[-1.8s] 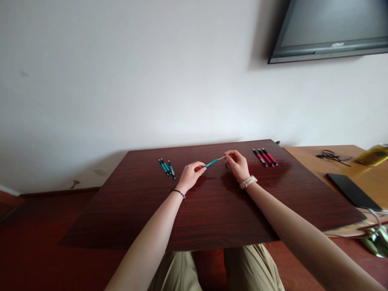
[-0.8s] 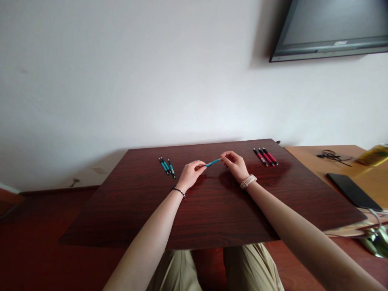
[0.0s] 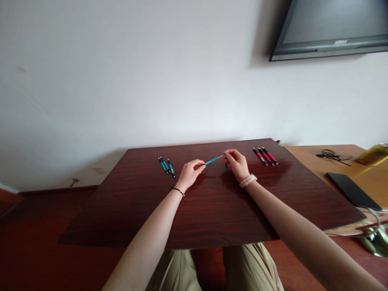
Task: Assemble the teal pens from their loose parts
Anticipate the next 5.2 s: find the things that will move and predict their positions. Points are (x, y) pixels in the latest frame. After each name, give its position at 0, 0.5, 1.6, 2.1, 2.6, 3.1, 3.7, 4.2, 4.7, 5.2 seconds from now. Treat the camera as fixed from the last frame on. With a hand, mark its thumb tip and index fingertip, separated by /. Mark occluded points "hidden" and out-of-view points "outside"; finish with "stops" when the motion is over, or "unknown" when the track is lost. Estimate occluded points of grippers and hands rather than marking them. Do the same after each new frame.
black pen grip: (226, 164) (226, 164) (226, 164) (221, 164) (229, 152) (228, 152) stops
right hand: (227, 154)/(225, 154) (223, 156)/(221, 157) (229, 161)/(228, 157) (223, 164)/(220, 161) (229, 151)/(232, 152) stops

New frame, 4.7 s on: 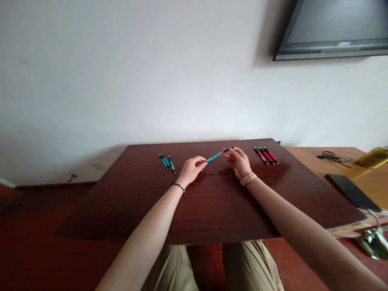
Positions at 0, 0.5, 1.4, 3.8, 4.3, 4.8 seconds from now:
teal pen barrel with refill: (212, 158) (212, 158) (212, 159) hidden hidden (204, 171)
black pen grip: (228, 150) (228, 150) (229, 149) hidden (199, 162) (212, 154)
right hand: (230, 150)/(233, 152) (230, 149)/(232, 152) (233, 149)/(235, 152) (201, 163)/(195, 165) (202, 163)/(195, 165) (213, 157)/(209, 158)

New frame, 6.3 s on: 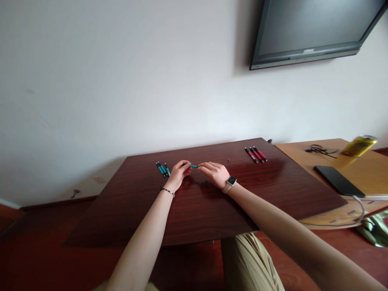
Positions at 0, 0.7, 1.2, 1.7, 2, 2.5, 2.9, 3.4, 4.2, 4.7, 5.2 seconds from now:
teal pen barrel with refill: (193, 167) (193, 165) (193, 165) (194, 164) (194, 164) (195, 164) (195, 165) (195, 164) (192, 162) (187, 160) (177, 157)
black pen grip: (199, 167) (201, 167) (202, 166) (203, 165) (203, 165) (202, 164) (203, 164) (203, 164) (201, 166) (196, 164) (185, 155)
left hand: (191, 164)/(189, 165) (190, 165)/(189, 164) (191, 164)/(190, 164) (192, 164)/(191, 164) (192, 164)/(191, 164) (192, 164)/(192, 164) (192, 164)/(192, 164) (193, 164)/(193, 164) (192, 162)/(189, 157) (184, 158)/(179, 156) (174, 157)/(173, 160)
right hand: (203, 171)/(197, 170) (201, 170)/(200, 169) (203, 169)/(203, 165) (205, 165)/(206, 168) (204, 168)/(204, 165) (205, 165)/(205, 166) (204, 167)/(204, 165) (205, 165)/(205, 167) (203, 168)/(203, 170) (204, 170)/(202, 167) (228, 157)/(229, 151)

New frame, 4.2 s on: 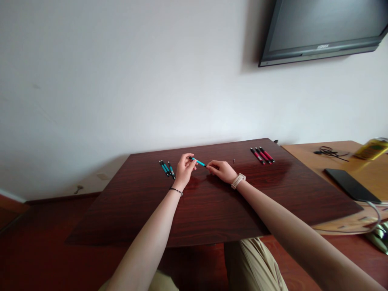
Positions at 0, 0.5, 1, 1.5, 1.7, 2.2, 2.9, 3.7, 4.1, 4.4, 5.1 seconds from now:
teal pen barrel with refill: (197, 161) (191, 158) (182, 155) (179, 156) (186, 156) (198, 160) (198, 159) (200, 161) stops
black pen grip: (206, 166) (201, 163) (189, 154) (185, 153) (195, 155) (209, 162) stops
silver pen tip cone: (234, 160) (234, 160) (232, 159) (230, 158) (223, 158) (216, 157) (214, 159) stops
left hand: (197, 161)/(193, 156) (189, 157)/(183, 155) (178, 156)/(176, 159) (177, 156)/(175, 158) (183, 156)/(179, 157) (194, 159)/(189, 159) (194, 160)/(188, 159) (198, 161)/(193, 161) stops
right hand: (208, 167)/(208, 170) (208, 170)/(206, 167) (233, 157)/(234, 150) (232, 160)/(229, 156) (224, 159)/(225, 154) (217, 159)/(219, 151) (215, 162)/(217, 152) (215, 162)/(217, 154) (215, 162)/(217, 154) stops

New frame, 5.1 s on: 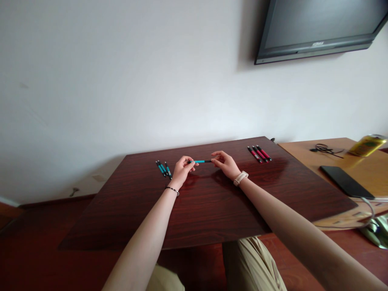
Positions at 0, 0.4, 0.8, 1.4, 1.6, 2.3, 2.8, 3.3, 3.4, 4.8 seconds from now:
teal pen barrel with refill: (198, 162) (200, 162) (200, 162) (196, 159) (196, 159) (197, 160) (203, 160) (213, 162) (211, 159) (205, 162)
black pen grip: (208, 161) (210, 162) (210, 162) (205, 159) (205, 158) (208, 160) (213, 159) (219, 158) (219, 156) (203, 154)
silver pen tip cone: (212, 160) (214, 162) (214, 162) (211, 158) (211, 158) (212, 159) (217, 158) (222, 157) (222, 155) (202, 150)
left hand: (196, 162)/(192, 162) (198, 163)/(194, 163) (196, 163)/(193, 162) (193, 160)/(190, 160) (193, 160)/(190, 161) (194, 161)/(192, 161) (200, 162)/(197, 162) (210, 168)/(211, 165) (209, 165)/(208, 162) (208, 166)/(205, 168)
right hand: (212, 160)/(213, 156) (213, 158)/(212, 157) (214, 156)/(212, 158) (211, 161)/(212, 159) (211, 161)/(212, 159) (213, 158)/(215, 165) (217, 155)/(223, 163) (219, 154)/(228, 162) (221, 152)/(228, 161) (206, 172)/(204, 155)

